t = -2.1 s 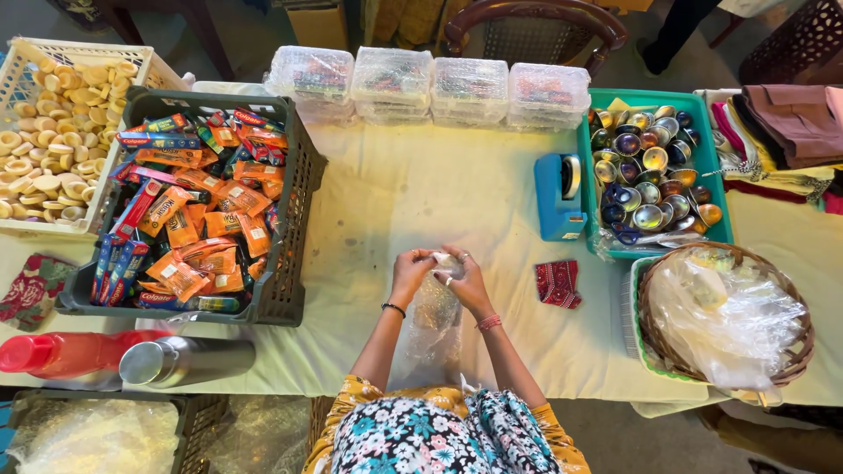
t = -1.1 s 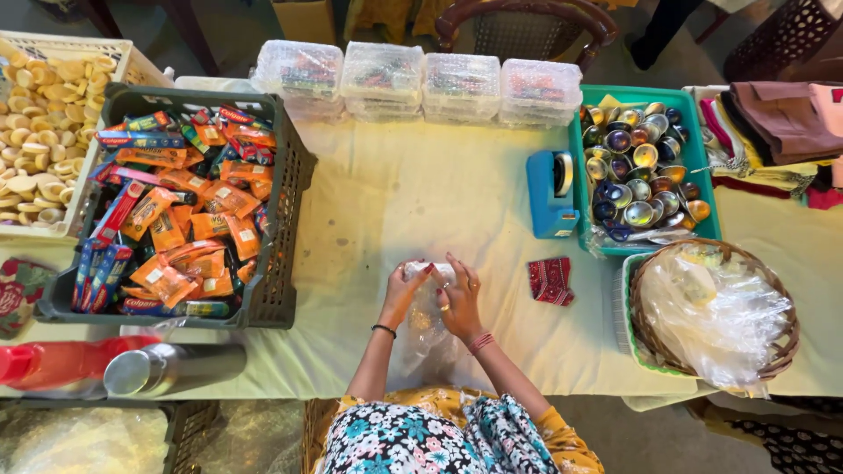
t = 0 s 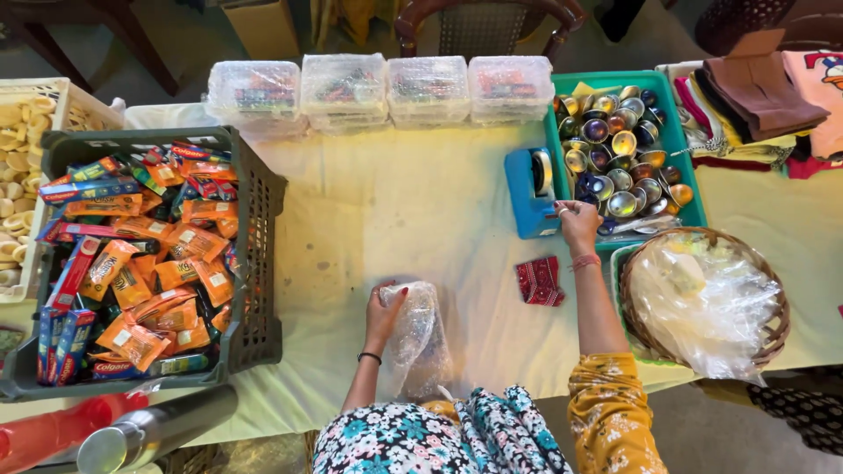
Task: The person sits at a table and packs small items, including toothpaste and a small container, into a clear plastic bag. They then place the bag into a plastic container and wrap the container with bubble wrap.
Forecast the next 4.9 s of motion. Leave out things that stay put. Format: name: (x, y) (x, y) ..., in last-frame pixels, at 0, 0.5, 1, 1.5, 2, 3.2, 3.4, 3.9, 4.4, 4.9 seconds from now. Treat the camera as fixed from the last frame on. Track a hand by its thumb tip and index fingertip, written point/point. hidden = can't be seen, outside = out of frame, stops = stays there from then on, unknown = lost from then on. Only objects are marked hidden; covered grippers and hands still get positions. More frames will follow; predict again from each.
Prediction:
bubble-wrapped clear plastic container: (418, 336) (417, 333) (423, 310) (422, 307) (407, 295) (417, 317) (427, 317) (434, 316) (431, 300) (432, 304)
left hand: (405, 290)/(392, 282) (405, 290)/(393, 282) (413, 273)/(398, 263) (410, 274)/(402, 263) (366, 280)/(356, 276) (401, 282)/(403, 276) (414, 281)/(417, 277) (426, 286)/(424, 277) (421, 262)/(420, 260) (423, 272)/(423, 268)
right hand: (556, 202)/(558, 203) (558, 224)/(565, 221) (458, 273)/(457, 255) (420, 275)/(433, 267) (427, 296)/(450, 283) (428, 304)/(423, 289) (435, 281)/(428, 276) (445, 275)/(443, 274) (453, 279)/(446, 260) (437, 276)/(443, 257)

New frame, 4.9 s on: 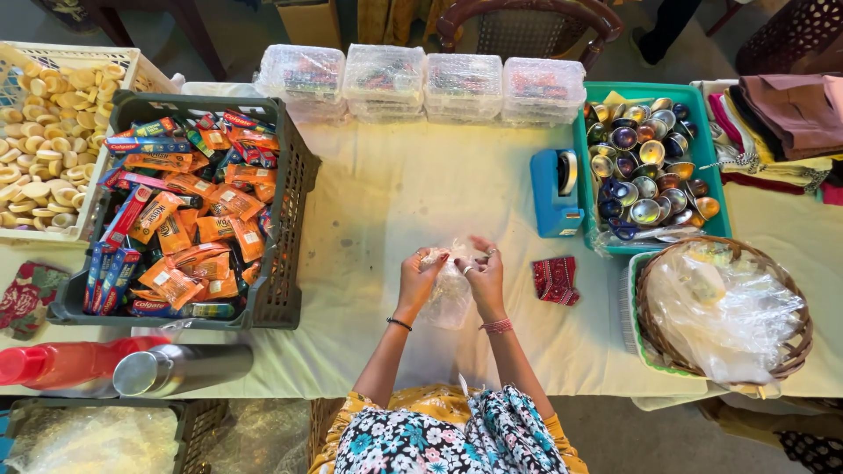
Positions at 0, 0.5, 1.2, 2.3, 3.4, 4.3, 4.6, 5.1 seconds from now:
bubble-wrapped clear plastic container: (449, 287) (447, 288) (445, 295) (439, 301) stops
left hand: (443, 255)/(443, 252) (433, 259)/(425, 251) (442, 261)/(447, 257) (433, 264)/(438, 251) (442, 260)/(441, 259) (440, 264)/(443, 262) (441, 274)/(443, 268) (425, 270)/(433, 268)
right hand: (457, 260)/(463, 243) (459, 259)/(458, 257) (458, 261)/(455, 258) (454, 264)/(452, 257) (457, 273)/(457, 264) (454, 264)/(455, 260) (453, 268)/(453, 263) (440, 286)/(440, 270)

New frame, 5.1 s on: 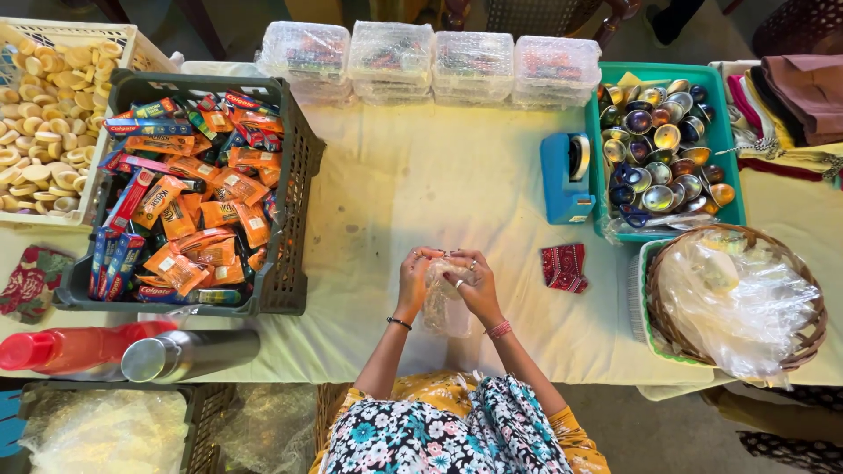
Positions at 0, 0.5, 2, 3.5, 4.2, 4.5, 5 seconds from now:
bubble-wrapped clear plastic container: (447, 295) (438, 296) (456, 248) (425, 103) (304, 30) (295, 36) (295, 36)
left hand: (430, 259)/(438, 258) (423, 254)/(430, 259) (434, 265)/(434, 248) (384, 275)/(361, 250) (386, 267)/(361, 243) (390, 271)/(365, 247) (393, 277)/(375, 254)
right hand: (446, 276)/(445, 259) (439, 274)/(439, 258) (491, 256)/(485, 235) (460, 136)/(470, 111) (339, 46)/(356, 54) (370, 56)/(382, 45) (468, 307)/(465, 293)

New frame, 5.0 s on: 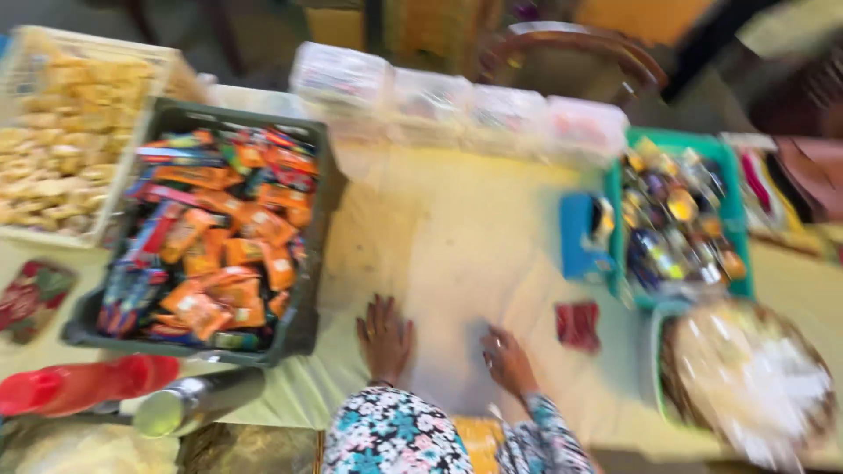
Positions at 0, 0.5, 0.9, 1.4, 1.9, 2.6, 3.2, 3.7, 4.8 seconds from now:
red patterned cloth: (577, 325) (577, 325) (577, 325) (577, 325) (577, 325) (577, 325) (577, 325) (577, 325) (468, 315)
orange sachet: hidden hidden hidden (213, 287) (473, 291) (476, 314) (485, 311) (482, 317) (453, 286)
small Colgate toothpaste pack: hidden hidden hidden hidden hidden hidden (432, 319) (409, 283) (409, 283)
small dark green bottle: hidden hidden hidden hidden hidden hidden (447, 344) (426, 327) (426, 327)
left hand: (409, 322)/(390, 299) (397, 336)/(380, 313) (397, 339)/(387, 317) (248, 289)/(232, 273) (363, 270)/(356, 261) (266, 280)/(270, 253) (425, 308)/(410, 296) (432, 302)/(445, 303) (420, 291)/(449, 272)
right hand: (488, 348)/(484, 334) (619, 229)/(646, 220) (625, 233)/(637, 224) (597, 266)/(628, 250) (462, 297)/(455, 292) (470, 309)/(461, 309) (486, 301)/(473, 302) (480, 323)/(474, 306) (459, 358)/(459, 321)

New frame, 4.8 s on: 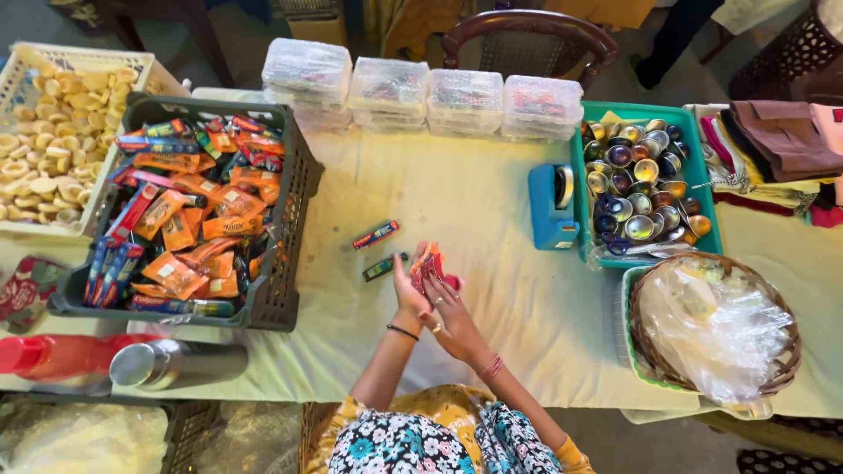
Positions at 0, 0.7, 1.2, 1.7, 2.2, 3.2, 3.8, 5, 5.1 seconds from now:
red patterned cloth: (433, 274) (434, 265) (432, 256) (452, 257) (464, 264) (446, 271) (434, 298) (449, 278) (449, 281)
orange sachet: (425, 254) (435, 248) (443, 244) hidden hidden hidden (427, 264) (449, 261) (448, 265)
left hand: (395, 255)/(424, 241) (406, 255)/(439, 249) (388, 253)/(436, 244) (403, 248)/(452, 257) (413, 259)/(452, 261) (467, 291)/(434, 244) (417, 259)/(432, 266) (450, 284)/(427, 250) (453, 295)/(429, 253)
right hand: (422, 313)/(425, 281) (413, 308)/(412, 268) (408, 311)/(416, 268) (439, 280)/(458, 245) (436, 286)/(433, 261) (451, 276)/(439, 259) (430, 287)/(425, 288) (459, 273)/(444, 267) (460, 271)/(443, 272)

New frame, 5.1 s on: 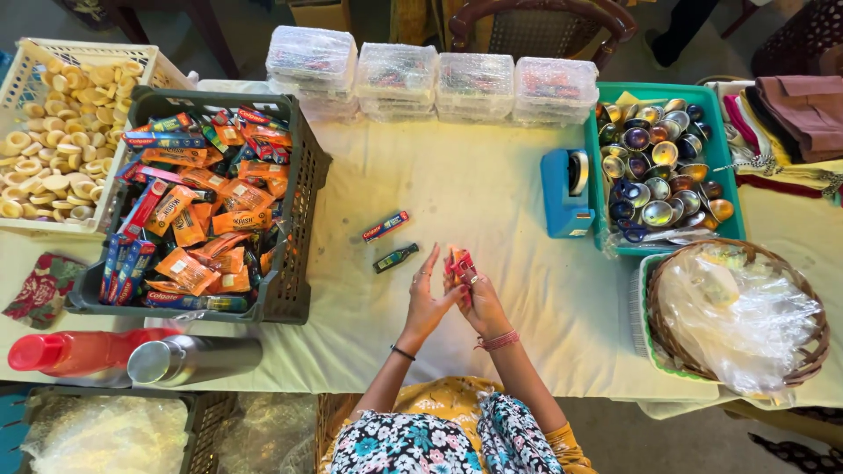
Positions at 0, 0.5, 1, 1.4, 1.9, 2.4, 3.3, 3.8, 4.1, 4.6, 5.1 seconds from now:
red patterned cloth: (457, 274) (453, 289) (468, 275) (457, 304) (488, 261) (449, 267) (462, 253) (458, 258) (475, 265) (479, 263) (435, 244)
orange sachet: (456, 258) (439, 258) (460, 265) (445, 271) (455, 272) (459, 248) (447, 268) (444, 243) (410, 214) (441, 202) (441, 202)
left hand: (461, 288)/(435, 246) (425, 257)/(433, 251) (454, 286)/(435, 268) (436, 250)/(448, 253) (440, 273)/(443, 263) (404, 250)/(439, 245) (447, 268)/(446, 262) (439, 260)/(430, 249) (404, 220)/(398, 218) (386, 232)/(377, 224) (413, 238)/(434, 229)
right hand: (467, 263)/(451, 265) (450, 276)/(441, 277) (470, 258)/(455, 259) (453, 271)/(445, 278) (482, 258)/(482, 249) (424, 282)/(416, 259) (462, 250)/(458, 241) (451, 260)/(455, 246) (479, 257)/(482, 245) (493, 253)/(493, 249) (433, 254)/(444, 224)

